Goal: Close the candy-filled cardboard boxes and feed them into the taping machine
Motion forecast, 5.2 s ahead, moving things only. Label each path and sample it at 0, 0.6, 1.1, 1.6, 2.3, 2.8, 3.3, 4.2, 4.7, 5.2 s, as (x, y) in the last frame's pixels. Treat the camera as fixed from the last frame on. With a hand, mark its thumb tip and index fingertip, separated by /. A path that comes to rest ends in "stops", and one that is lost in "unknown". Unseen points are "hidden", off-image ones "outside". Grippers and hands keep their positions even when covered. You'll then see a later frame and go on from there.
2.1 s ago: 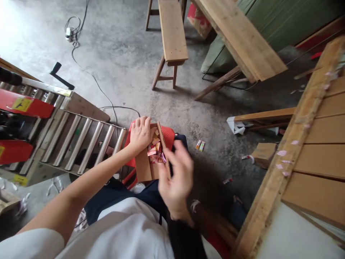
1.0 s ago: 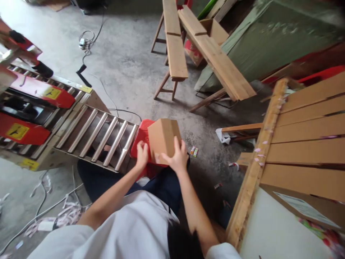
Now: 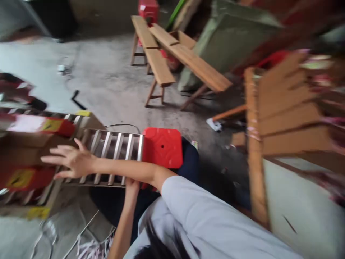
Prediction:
candy-filled cardboard box: (296, 147) (343, 153) outside (183, 143) (176, 146) (172, 145) (155, 148) hidden hidden hidden
candy-filled cardboard box: hidden outside outside outside outside outside outside outside outside (282, 162)
right hand: (63, 168)/(53, 155) (314, 142)/(335, 142) outside (207, 174)/(207, 175) (166, 145)/(166, 135) (166, 156)/(179, 142) (170, 170)/(172, 141) (246, 141)/(264, 133) outside (279, 199)/(290, 203)

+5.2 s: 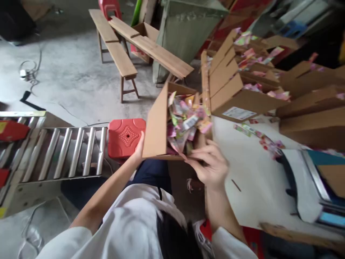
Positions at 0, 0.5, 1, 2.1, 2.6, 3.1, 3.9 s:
candy-filled cardboard box: (174, 124) (126, 127) (130, 127) (136, 126) (69, 145) outside hidden
candy-filled cardboard box: (332, 180) hidden hidden hidden hidden hidden (279, 116)
right hand: (185, 157)/(188, 157) (138, 144)/(140, 133) (123, 131)/(126, 121) (143, 134)/(150, 120) (90, 156)/(72, 136) outside (271, 107)/(294, 107)

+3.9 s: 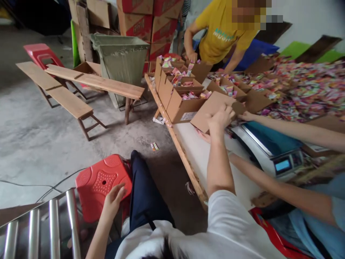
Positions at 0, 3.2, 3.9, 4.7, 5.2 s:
candy-filled cardboard box: (216, 113) hidden (86, 205) (87, 208) (80, 209)
right hand: (207, 111)/(220, 106) (144, 171)/(142, 163) (108, 193)/(111, 189) (110, 178)/(110, 162) (108, 190)/(112, 167)

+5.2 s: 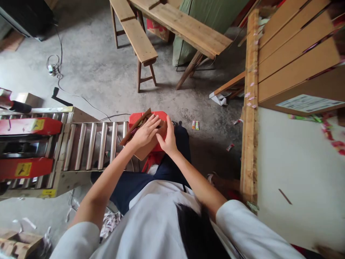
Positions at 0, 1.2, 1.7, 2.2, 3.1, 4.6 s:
candy-filled cardboard box: (143, 135) (148, 133) (153, 128) (169, 136) (17, 153) hidden
left hand: (156, 133)/(161, 122) (146, 129)/(141, 120) (147, 128)/(144, 119) (150, 139)/(156, 139) (124, 162)/(134, 161) (302, 151)/(299, 171)
right hand: (158, 134)/(168, 117) (152, 126)/(151, 113) (137, 149)/(150, 128) (177, 149)/(185, 133) (36, 166)/(21, 156) outside

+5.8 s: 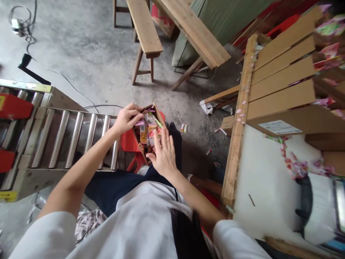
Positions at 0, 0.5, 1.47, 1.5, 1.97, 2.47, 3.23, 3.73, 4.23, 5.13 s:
candy-filled cardboard box: (149, 131) (159, 131) (157, 131) (156, 132) (154, 132) (159, 127) (164, 127) (80, 141) outside hidden
candy-filled cardboard box: (288, 112) (288, 112) (288, 112) (288, 112) (288, 112) (288, 112) (288, 112) (288, 112) (288, 112) (297, 109)
left hand: (143, 114)/(145, 116) (156, 118)/(151, 122) (152, 107)/(148, 112) (151, 107)/(148, 112) (152, 107)/(147, 113) (154, 107)/(154, 108) (147, 135)/(151, 133) (123, 167)/(130, 167) unknown
right hand: (144, 154)/(155, 131) (145, 136)/(147, 124) (155, 145)/(154, 146) (155, 146)/(155, 149) (154, 138)/(149, 139) (162, 127)/(159, 123) (172, 133)/(177, 118) (99, 160)/(81, 133) outside (312, 102)/(317, 105)

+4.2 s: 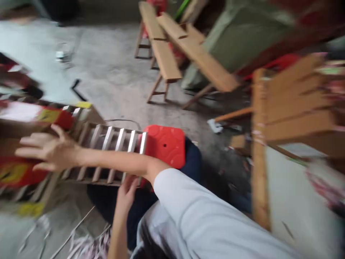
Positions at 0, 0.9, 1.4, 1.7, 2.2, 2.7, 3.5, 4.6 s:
candy-filled cardboard box: (299, 133) (342, 138) (334, 204) (227, 165) (175, 152) (175, 154) (171, 153) (170, 151)
right hand: (46, 160)/(35, 148) (342, 130)/outside outside (250, 209)/(249, 210) (186, 175)/(184, 158) (190, 159)/(188, 146) (163, 147)/(159, 138) (157, 149)/(156, 137)

